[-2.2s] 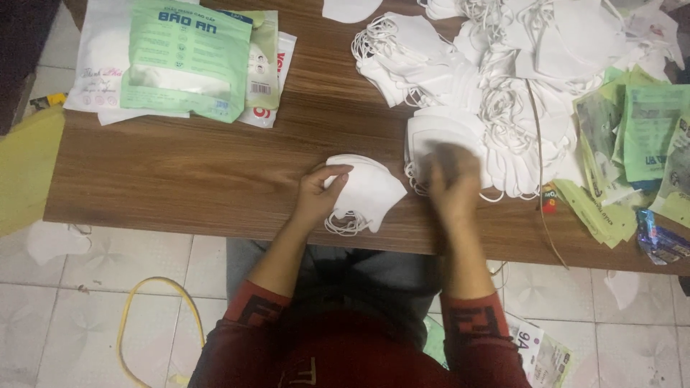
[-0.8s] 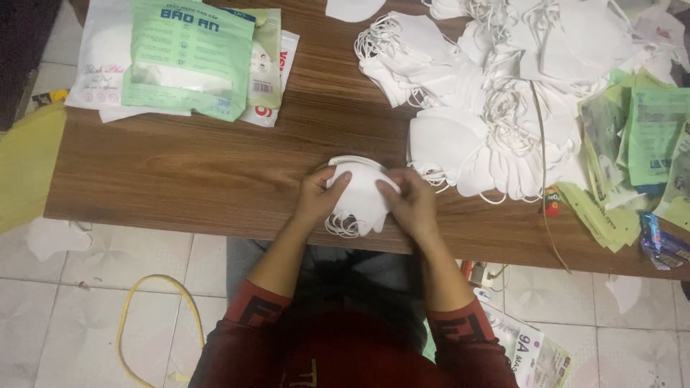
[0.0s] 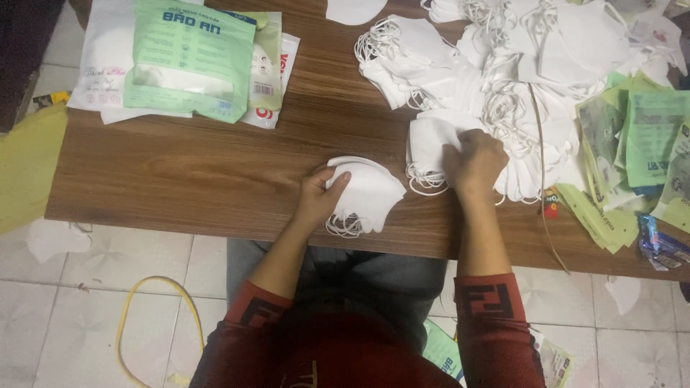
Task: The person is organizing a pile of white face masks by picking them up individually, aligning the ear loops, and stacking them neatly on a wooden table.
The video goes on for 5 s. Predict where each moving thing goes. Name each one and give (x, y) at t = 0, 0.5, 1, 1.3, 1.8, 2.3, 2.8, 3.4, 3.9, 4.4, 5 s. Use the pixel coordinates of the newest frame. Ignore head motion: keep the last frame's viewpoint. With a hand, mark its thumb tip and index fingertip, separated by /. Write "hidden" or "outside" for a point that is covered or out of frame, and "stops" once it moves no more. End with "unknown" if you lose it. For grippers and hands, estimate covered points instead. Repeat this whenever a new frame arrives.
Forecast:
white face mask: (441, 144) (391, 179) (364, 187) hidden hidden hidden hidden hidden hidden hidden hidden
white face mask: hidden hidden hidden (446, 138) (444, 142) (448, 147) (445, 161) (368, 180) (388, 182) (363, 187) hidden
left hand: (348, 174)/(351, 174) (344, 168)/(350, 175) (338, 164)/(345, 187) (345, 167)/(349, 187) (347, 168)/(351, 185) (346, 166)/(350, 182) (347, 166)/(351, 181) (329, 163)/(349, 180) (338, 167)/(349, 184) (331, 171)/(342, 178) (350, 173)/(355, 173)
right hand: (448, 148)/(462, 139) (405, 179)/(419, 168) (370, 189)/(385, 175) (414, 166)/(422, 157) (448, 158)/(474, 135) (483, 146)/(488, 140) (485, 154)/(485, 153) (402, 172)/(401, 170) (426, 170)/(423, 167) (396, 175)/(395, 173) (451, 144)/(482, 112)

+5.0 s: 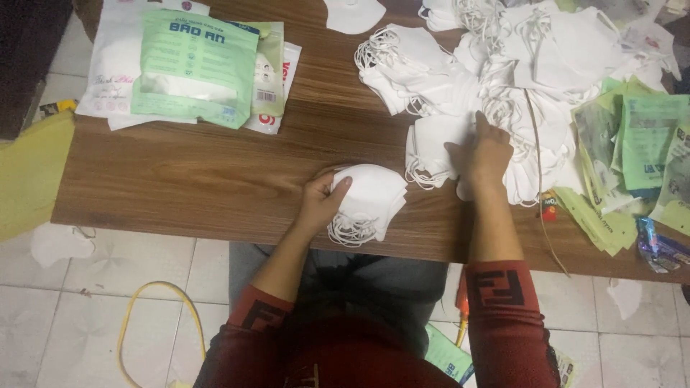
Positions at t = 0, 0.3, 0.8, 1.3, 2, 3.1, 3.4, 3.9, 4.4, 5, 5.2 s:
white face mask: (440, 144) (438, 142) (399, 180) (367, 195) hidden hidden hidden hidden hidden hidden hidden
white face mask: hidden hidden hidden (445, 144) (439, 146) (367, 194) hidden hidden hidden hidden hidden
white face mask: hidden hidden hidden hidden hidden (443, 145) (435, 147) (437, 146) (453, 149) (410, 187) (378, 197)
left hand: (351, 175)/(356, 175) (349, 176)/(354, 174) (342, 165)/(351, 186) (346, 167)/(352, 186) (342, 166)/(350, 185) (349, 171)/(355, 184) (347, 170)/(354, 178) (345, 170)/(353, 177) (344, 174)/(352, 183) (346, 171)/(353, 175) (345, 177)/(346, 159)
right hand: (450, 147)/(480, 116) (453, 141)/(466, 130) (429, 165)/(432, 160) (386, 183)/(391, 178) (452, 148)/(470, 125) (388, 184)/(396, 178) (441, 153)/(467, 125) (443, 152)/(471, 128) (475, 150)/(487, 149) (441, 174)/(438, 175) (406, 184)/(402, 185)

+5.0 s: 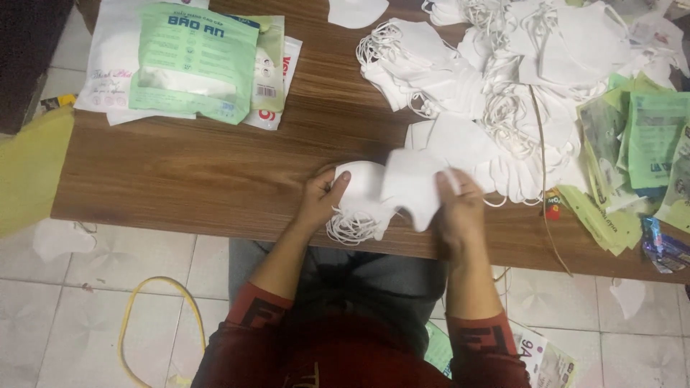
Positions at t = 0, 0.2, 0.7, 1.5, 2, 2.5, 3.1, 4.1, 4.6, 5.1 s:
stack of white face masks: (360, 200) (364, 201) (363, 201) (368, 192) (343, 138) (378, 130) stops
stack of white face masks: hidden hidden hidden hidden hidden (337, 138) (365, 211) (358, 210) stops
white face mask: (413, 185) (380, 195) (368, 197) hidden hidden hidden hidden hidden hidden hidden
white face mask: hidden hidden (444, 146) (448, 145) (396, 137) (448, 134) (372, 209) hidden hidden hidden
white face mask: hidden hidden hidden hidden hidden hidden hidden (447, 142) (442, 142) (364, 206)
left hand: (348, 169)/(355, 173) (347, 174)/(348, 157) (349, 179)/(351, 178) (351, 168)/(351, 166) (313, 120)/(312, 120) (307, 138)/(303, 136) (331, 193)/(339, 187) (326, 194)/(336, 190) stops
right hand: (444, 172)/(441, 173) (408, 182)/(405, 183) (390, 189)/(387, 188) (461, 161)/(479, 147) (417, 150)/(425, 139) (465, 147)/(478, 137) (381, 215)/(385, 201) (432, 176)/(434, 170) (447, 160)/(447, 151) (372, 229)/(372, 220)

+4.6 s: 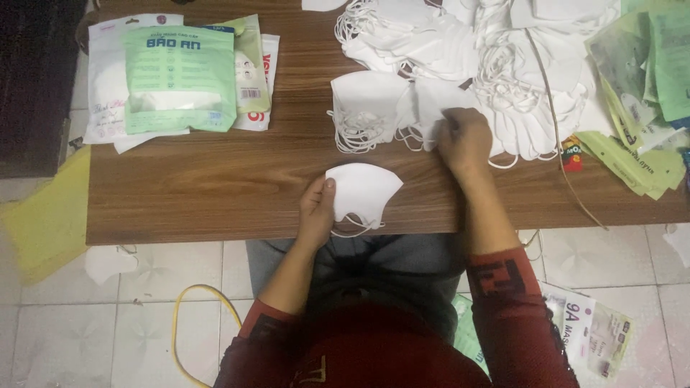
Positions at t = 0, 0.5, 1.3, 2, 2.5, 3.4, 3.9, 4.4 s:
stack of white face masks: (367, 108) (367, 108) (367, 108) (367, 108) (367, 108) (383, 110) (420, 115) (419, 116)
white face mask: (438, 106) (361, 187) hidden hidden hidden hidden hidden hidden
white face mask: hidden (414, 152) (408, 148) (413, 190) (366, 195) hidden hidden hidden
right hand: (446, 125)/(445, 114) (371, 209)/(370, 200) (405, 176)/(434, 151) (423, 178)/(434, 157) (385, 186)/(376, 166) (380, 132)/(376, 116) (440, 118)/(435, 111) (430, 132)/(429, 125)

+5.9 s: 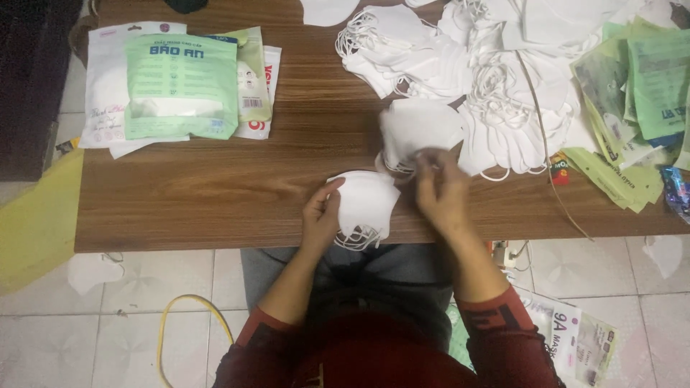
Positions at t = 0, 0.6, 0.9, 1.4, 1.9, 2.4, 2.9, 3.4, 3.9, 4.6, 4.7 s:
white face mask: (413, 136) (363, 197) hidden hidden hidden hidden hidden hidden hidden hidden hidden
white face mask: hidden (425, 126) (424, 123) (414, 134) (366, 199) hidden hidden hidden hidden hidden hidden
white face mask: hidden hidden hidden hidden (426, 127) (424, 120) (418, 130) (364, 197) hidden hidden hidden
right hand: (417, 159)/(414, 156) (378, 196)/(375, 188) (407, 149)/(410, 134) (421, 154)/(421, 149) (367, 206)/(366, 198) (404, 143)/(406, 131) (418, 152)/(419, 145) (382, 191)/(383, 182) (404, 146)/(406, 138) (394, 141)/(405, 134) (404, 139)/(408, 134)

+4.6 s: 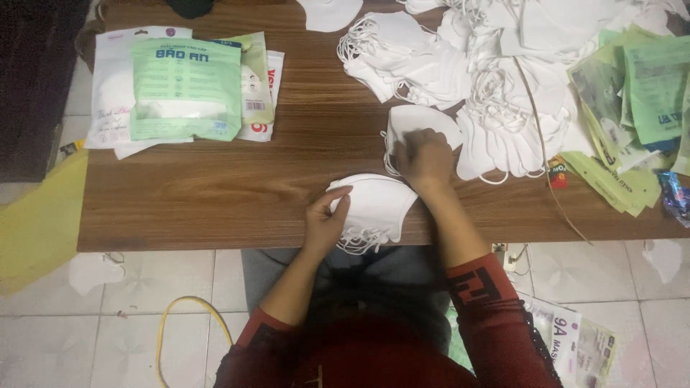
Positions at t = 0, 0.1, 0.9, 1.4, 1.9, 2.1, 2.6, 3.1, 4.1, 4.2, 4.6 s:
stack of white face masks: (373, 209) (374, 210) (366, 208) (373, 211) (371, 211) (371, 205) (360, 215) (353, 210) (336, 134) (339, 126) (350, 142)
white face mask: (420, 128) (419, 129) (366, 201) hidden hidden hidden hidden hidden hidden hidden hidden
white face mask: hidden hidden (423, 133) (421, 131) (417, 143) (382, 199) hidden hidden hidden hidden hidden
left hand: (349, 199)/(351, 189) (348, 199)/(350, 189) (344, 197)/(347, 193) (346, 200)/(350, 196) (346, 200)/(344, 183) (340, 195)/(343, 184) (335, 201)/(330, 184) (312, 203)/(322, 215) (360, 148)/(325, 117) (352, 133)/(329, 117) (296, 115)/(319, 98)
right hand: (396, 145)/(408, 138) (406, 143)/(410, 138) (366, 207)/(365, 199) (412, 154)/(412, 144) (419, 170)/(420, 165) (367, 229)/(363, 220) (383, 235)/(392, 197) (375, 224)/(385, 187) (355, 156)/(355, 134) (351, 145)/(354, 127) (361, 138)/(360, 126)

